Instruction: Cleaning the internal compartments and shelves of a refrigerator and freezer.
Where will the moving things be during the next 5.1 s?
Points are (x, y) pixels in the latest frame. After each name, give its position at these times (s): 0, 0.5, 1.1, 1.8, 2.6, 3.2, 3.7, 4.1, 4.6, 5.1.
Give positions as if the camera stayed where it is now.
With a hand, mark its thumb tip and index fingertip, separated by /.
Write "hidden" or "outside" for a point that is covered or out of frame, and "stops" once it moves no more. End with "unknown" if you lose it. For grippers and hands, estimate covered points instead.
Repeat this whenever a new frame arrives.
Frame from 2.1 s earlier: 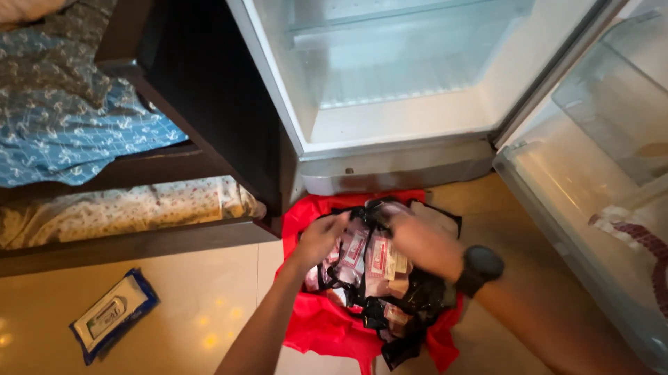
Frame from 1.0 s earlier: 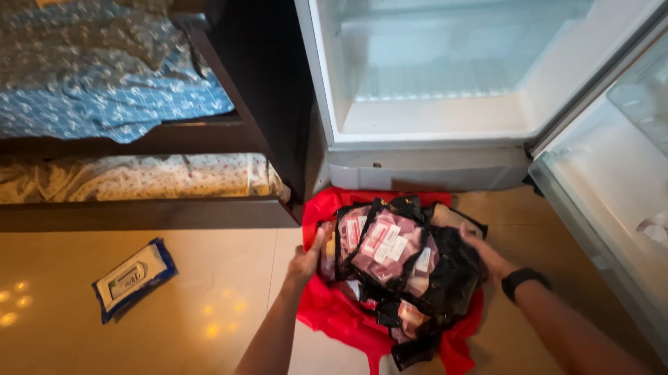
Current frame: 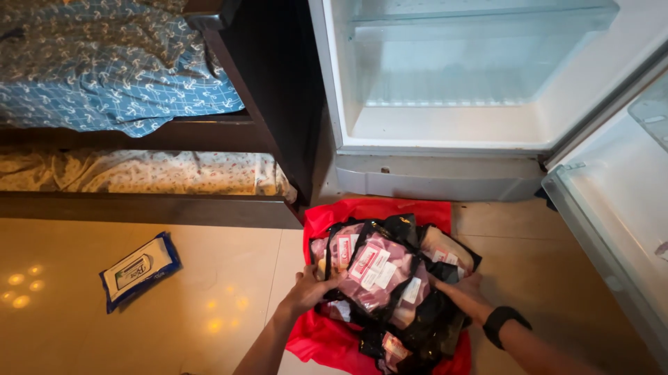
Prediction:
red bag with packs of meat: (384, 286) (375, 303) (350, 285) (259, 276) (185, 286) (151, 284) (141, 285) (43, 263) hidden hidden
left hand: (344, 277)/(316, 268) (324, 283)/(309, 282) (298, 252)/(309, 271) (259, 278)/(251, 297) (185, 269)/(183, 277) (159, 266)/(138, 259) (138, 256)/(117, 251) (242, 232)/(223, 222) (326, 149)/(317, 161) (383, 109)/(364, 122)
right hand: (432, 274)/(470, 275) (441, 264)/(474, 281) (424, 267)/(438, 271) (363, 271)/(390, 276) (281, 266)/(302, 269) (235, 260)/(229, 269) (247, 253)/(247, 275) (313, 240)/(333, 243) (442, 152)/(456, 148) (508, 93)/(489, 51)

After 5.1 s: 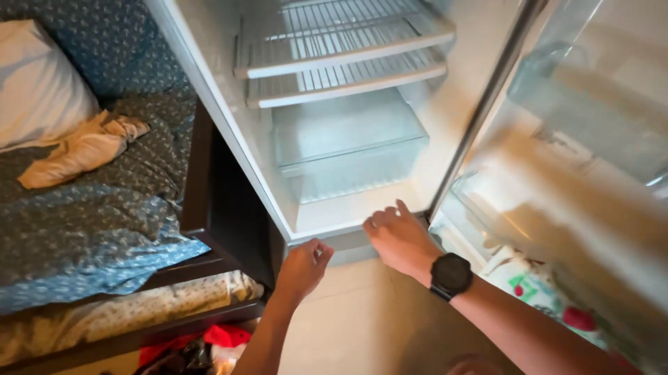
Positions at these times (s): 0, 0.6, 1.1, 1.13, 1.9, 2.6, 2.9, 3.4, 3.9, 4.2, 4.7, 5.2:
white cloth with red and green print: (543, 300) (543, 300) (543, 300) (543, 300) (543, 300) (543, 300) (558, 341) (638, 367) (580, 26) outside outside outside
refrigerator door with clear shelves: (574, 187) (574, 187) (574, 187) (574, 187) (574, 187) (574, 187) (574, 187) (574, 187) (574, 187) outside outside outside
left hand: (333, 251)/(324, 256) (302, 202)/(291, 197) unknown
right hand: (387, 243)/(374, 224) (424, 189)/(396, 151) unknown

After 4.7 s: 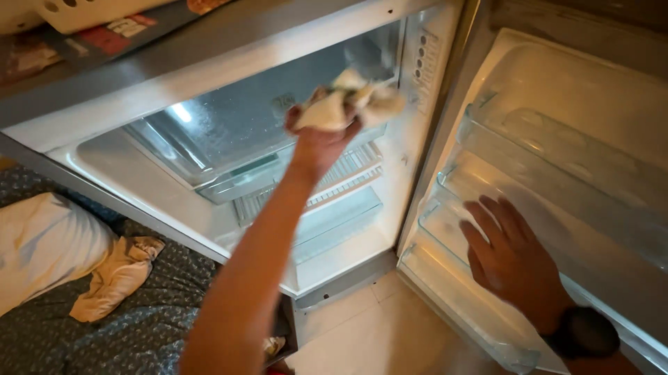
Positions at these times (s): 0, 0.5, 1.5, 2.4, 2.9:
white cloth with red and green print: (344, 104) (233, 195) outside outside outside
refrigerator door with clear shelves: (543, 208) (552, 218) outside stops
left hand: (347, 127)/(349, 110) (248, 221)/(250, 198) outside outside outside
right hand: (471, 243)/(466, 224) (495, 313)/(481, 289) outside outside unknown

